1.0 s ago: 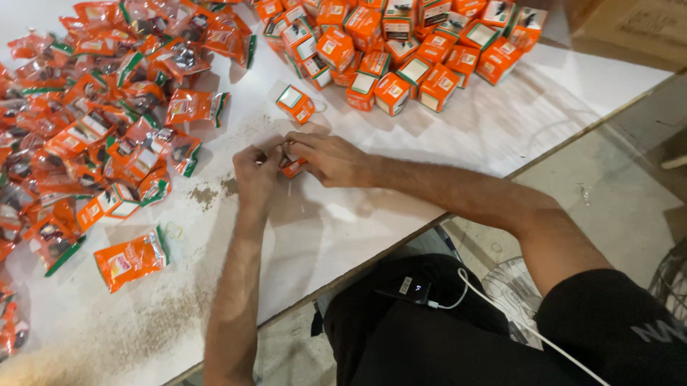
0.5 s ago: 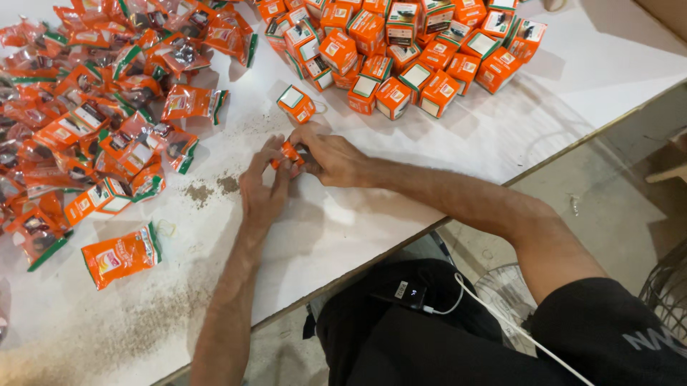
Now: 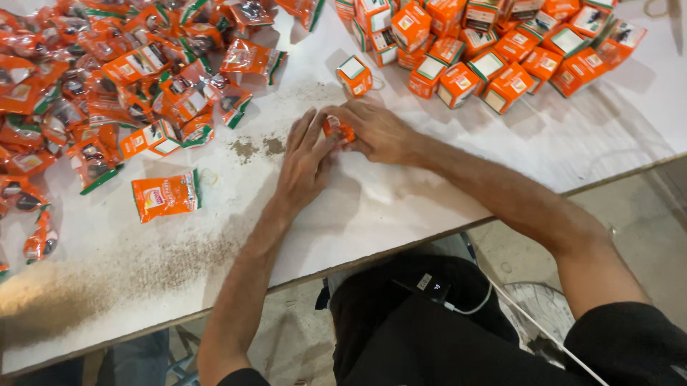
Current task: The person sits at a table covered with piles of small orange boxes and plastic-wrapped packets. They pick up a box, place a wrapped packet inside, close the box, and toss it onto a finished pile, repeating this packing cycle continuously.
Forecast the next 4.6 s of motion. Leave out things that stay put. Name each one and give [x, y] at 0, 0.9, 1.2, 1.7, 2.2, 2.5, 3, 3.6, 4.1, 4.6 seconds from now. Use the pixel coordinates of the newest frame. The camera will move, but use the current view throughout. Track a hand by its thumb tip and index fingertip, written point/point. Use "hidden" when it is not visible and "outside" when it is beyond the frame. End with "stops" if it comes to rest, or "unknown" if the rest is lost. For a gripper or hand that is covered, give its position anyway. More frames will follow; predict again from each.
small orange box: [151, 139] [340, 120] [342, 123] [341, 127] [331, 131] [332, 129] [337, 126] [334, 128] hidden hidden
small orange box: [354, 76] [354, 76] [354, 76] [354, 76] [354, 76] [354, 76] [354, 76] [354, 76] [359, 59] [378, 38]
orange and green plastic packet: [232, 103] [251, 112] [257, 115] [338, 114] [336, 122] hidden hidden hidden hidden hidden
small orange box: hidden hidden [227, 94] [227, 94] [227, 94] [227, 94] [227, 94] [227, 94] [227, 94] [265, 85]
left hand: [325, 151]/[330, 132] [234, 117]/[250, 85] [254, 115]/[263, 95] [336, 129]/[332, 111] [328, 119]/[316, 108] [324, 121]/[322, 123] [329, 129]/[332, 111] [333, 149]/[333, 128] [317, 142]/[305, 118] [274, 100]/[270, 74]
right hand: [347, 143]/[331, 106] [341, 142]/[344, 104] [344, 144]/[342, 107] [343, 145]/[341, 114] [346, 146]/[344, 103] [356, 144]/[332, 118] [350, 142]/[345, 118] [339, 144]/[332, 103] [354, 58]/[360, 23] [316, 113]/[314, 62]

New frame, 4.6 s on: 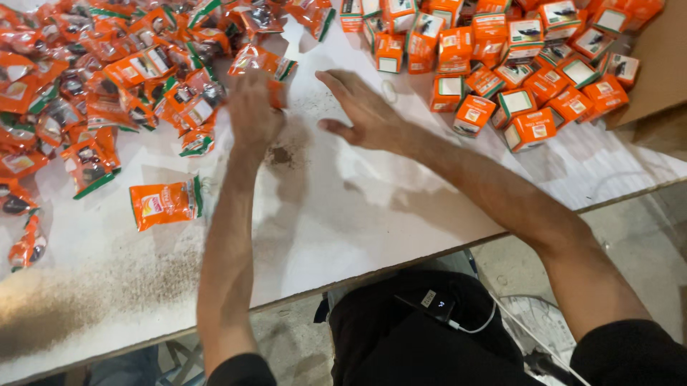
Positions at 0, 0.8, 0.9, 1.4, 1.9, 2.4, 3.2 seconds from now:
small orange box: [273, 94] [359, 135] [362, 137] [359, 136] [348, 135] [349, 136] [357, 135]
orange and green plastic packet: [262, 63] [301, 119] [335, 131] [350, 137] [342, 130] [345, 134] hidden
left hand: [279, 108]/[276, 82] [316, 129]/[301, 111] [330, 141]/[320, 123] [348, 153]/[349, 127] [344, 130]/[338, 120] [330, 133]/[335, 127] [344, 138]/[343, 131]
right hand: [322, 124]/[323, 73] [352, 162]/[358, 127] [350, 164]/[356, 133] [351, 161]/[352, 115] [349, 159]/[353, 113] [358, 153]/[348, 127] [353, 152]/[362, 123]

